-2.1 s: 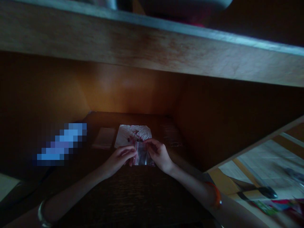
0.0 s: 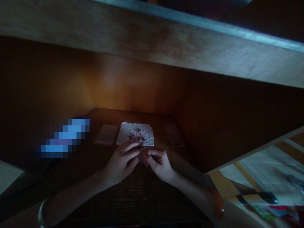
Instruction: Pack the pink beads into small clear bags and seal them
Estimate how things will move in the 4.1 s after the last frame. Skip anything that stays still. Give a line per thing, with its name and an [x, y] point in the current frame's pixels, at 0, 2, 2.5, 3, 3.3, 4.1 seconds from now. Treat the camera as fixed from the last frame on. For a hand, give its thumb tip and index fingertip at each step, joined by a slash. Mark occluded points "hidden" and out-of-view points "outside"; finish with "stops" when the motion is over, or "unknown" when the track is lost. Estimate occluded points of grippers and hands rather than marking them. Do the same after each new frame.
small clear zip bag: [143, 156] [128, 132] [128, 131] [129, 129] [128, 123] [135, 125]
left hand: [137, 157]/[145, 154] [127, 142]/[127, 138] [125, 141]/[127, 136] [124, 137]/[127, 138] [128, 136]/[130, 135] [131, 138]/[130, 140]
right hand: [144, 153]/[146, 164] [124, 140]/[127, 125] [124, 139]/[127, 126] [128, 137]/[133, 121] [137, 136]/[136, 134] [146, 137]/[145, 138]

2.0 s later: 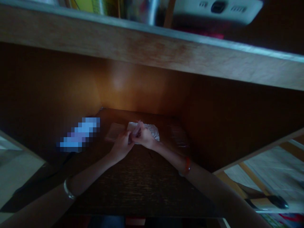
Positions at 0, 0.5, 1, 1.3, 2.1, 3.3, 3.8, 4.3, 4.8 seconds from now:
small clear zip bag: [136, 131] [135, 130] [137, 128] [136, 122] [143, 124] [147, 130] stops
left hand: [134, 140]/[134, 137] [133, 140]/[134, 135] [132, 136]/[134, 137] [136, 134]/[137, 133] [139, 136]/[138, 138] [141, 138]/[142, 140] [143, 141]/[144, 142] [143, 141]/[144, 143] [142, 140]/[143, 140]
right hand: [132, 138]/[134, 125] [132, 137]/[135, 125] [136, 135]/[140, 121] [145, 134]/[143, 133] [153, 136]/[152, 137] [148, 140]/[147, 142] [148, 142]/[147, 143] [147, 143]/[146, 142] [149, 141]/[147, 141]

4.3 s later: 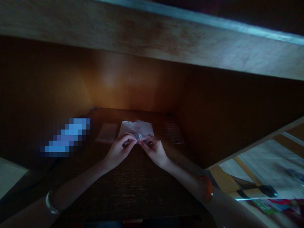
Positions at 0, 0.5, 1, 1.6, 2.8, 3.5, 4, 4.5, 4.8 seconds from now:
small clear zip bag: [141, 130] [139, 129] [139, 130] [139, 129] [137, 130] [119, 125] [104, 133] [107, 132] [107, 132]
left hand: [135, 141]/[136, 143] [135, 140]/[136, 140] [135, 140]/[136, 140] [134, 139]/[135, 140] [136, 140]/[137, 139] [115, 130]/[117, 127] unknown
right hand: [140, 143]/[139, 142] [142, 140]/[140, 141] [141, 141]/[139, 142] [142, 140]/[139, 141] [140, 141]/[137, 143] [125, 131]/[122, 134] [111, 143]/[110, 140] [119, 140]/[118, 138] [162, 131]/[160, 131]

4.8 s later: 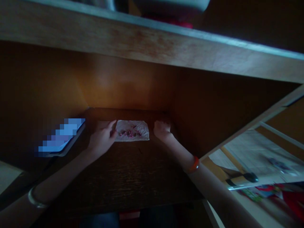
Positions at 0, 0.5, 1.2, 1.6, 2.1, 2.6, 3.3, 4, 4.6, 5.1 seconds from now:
small clear zip bag: hidden hidden [138, 146] [137, 149] [137, 144] [135, 150] [134, 154] [135, 154] [134, 150] [135, 151]
small clear zip bag with pink beads: hidden hidden [143, 149] [142, 151] [151, 142] [163, 126] stops
left hand: [116, 130]/[115, 121] [133, 140]/[137, 134] [134, 139]/[135, 141] [137, 143]/[134, 149] [131, 137]/[124, 148] [134, 139]/[132, 150] [135, 144]/[130, 153] [139, 150]/[137, 156] [137, 148]/[136, 153] [137, 149]/[134, 155]

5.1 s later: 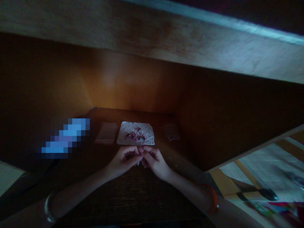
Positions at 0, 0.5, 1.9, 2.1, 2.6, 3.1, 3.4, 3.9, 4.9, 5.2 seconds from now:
small clear zip bag: [140, 158] [138, 157] [140, 154] [140, 154] [142, 152] [139, 151] [141, 148] [143, 145] [142, 155] [142, 150]
left hand: [142, 156]/[139, 162] [138, 146]/[135, 155] [138, 156]/[135, 162] [138, 155]/[136, 162] [140, 155]/[143, 155] [135, 150]/[134, 154] [136, 150]/[138, 147] [137, 149]/[143, 139] [141, 151]/[146, 149] [141, 152]/[145, 145]
right hand: [140, 149]/[141, 160] [141, 151]/[141, 160] [143, 154]/[146, 162] [144, 155]/[147, 163] [143, 151]/[145, 158] [139, 156]/[141, 160] [141, 154]/[143, 159] [140, 155]/[142, 162] [142, 142]/[135, 149] [141, 141]/[135, 145]

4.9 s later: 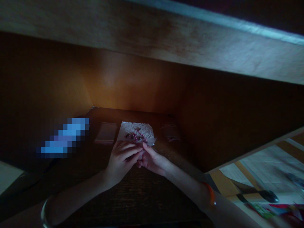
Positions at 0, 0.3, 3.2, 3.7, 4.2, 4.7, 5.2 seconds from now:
small clear zip bag: [142, 156] [142, 151] hidden [155, 129] [150, 124] [138, 136] [131, 140]
left hand: [141, 151]/[145, 150] [140, 152]/[145, 145] [127, 117]/[130, 123] [131, 119]/[135, 124] [148, 127]/[146, 125] [135, 133]/[137, 137] [132, 131]/[133, 130]

